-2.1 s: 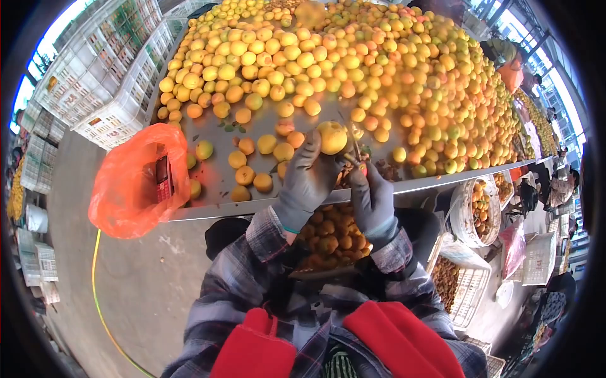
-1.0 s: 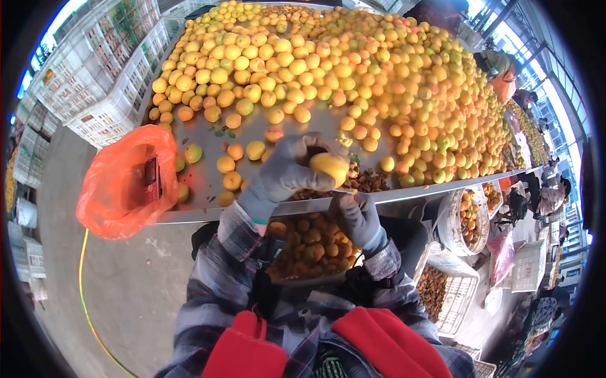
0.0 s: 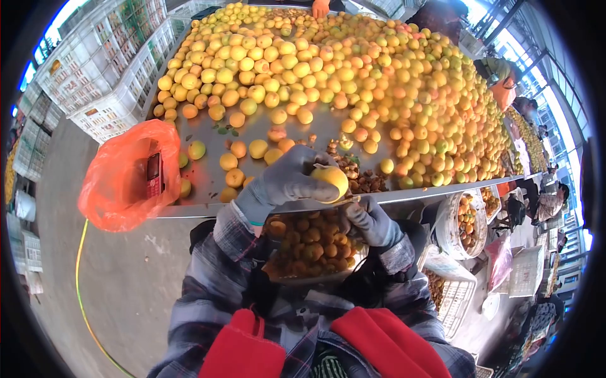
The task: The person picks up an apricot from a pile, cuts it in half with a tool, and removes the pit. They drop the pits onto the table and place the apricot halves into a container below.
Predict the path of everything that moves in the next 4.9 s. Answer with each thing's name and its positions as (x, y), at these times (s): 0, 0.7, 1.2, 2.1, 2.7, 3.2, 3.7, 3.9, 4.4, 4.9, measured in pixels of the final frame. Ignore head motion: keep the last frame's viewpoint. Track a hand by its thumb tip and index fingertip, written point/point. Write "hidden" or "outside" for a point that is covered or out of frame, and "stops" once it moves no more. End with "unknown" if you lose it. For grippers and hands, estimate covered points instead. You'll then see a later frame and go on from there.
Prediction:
red-handled curved pitting knife: (347, 199) (349, 198) (376, 143) (383, 146) (377, 150) (370, 153) (370, 158) (356, 145) (393, 120) (360, 112)
large yellow apricot: (329, 182) (324, 185) (352, 173) (350, 175) (363, 182) (357, 186) (342, 182) (332, 171) (324, 178) (326, 195)
left hand: (335, 193)/(341, 181) (333, 205)/(339, 186) (356, 179)/(351, 154) (323, 152)/(341, 166) (351, 232)/(350, 223) (349, 179)/(341, 162) (347, 189)/(341, 169) (344, 179)/(340, 159) (316, 151)/(332, 157) (327, 176)/(326, 178)
right hand: (355, 210)/(346, 228) (357, 198)/(355, 224) (365, 152)/(353, 150) (368, 159)/(355, 157) (379, 157)/(360, 165) (365, 164)/(353, 168) (356, 163)/(352, 160) (348, 151)/(345, 148) (369, 111)/(348, 125) (338, 115)/(330, 136)

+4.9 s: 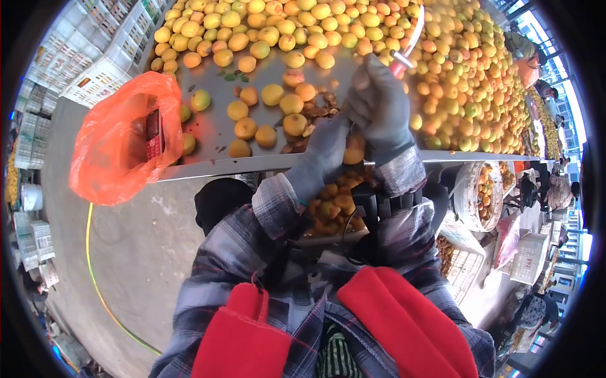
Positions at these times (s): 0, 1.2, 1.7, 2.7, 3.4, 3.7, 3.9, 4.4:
red-handled curved pitting knife: (404, 57) (352, 89) (369, 94) hidden (364, 77) (362, 91) (365, 91) (349, 96)
small orange apricot: (305, 92) (305, 92) (305, 92) hidden (329, 92) (334, 95) (312, 93) (317, 103)
left hand: (355, 128)/(353, 130) (322, 86)/(336, 93) (340, 86)/(348, 92) (238, 70)/(255, 64) (333, 102)/(327, 70) (328, 84)/(344, 71) (297, 78)/(323, 67) (317, 94)/(334, 84)
right hand: (376, 57)/(367, 81) (337, 105)/(335, 89) (350, 109)/(352, 99) (305, 95)/(309, 80) (355, 96)/(347, 80) (350, 105)/(342, 105) (366, 97)/(342, 109) (349, 102)/(329, 124)

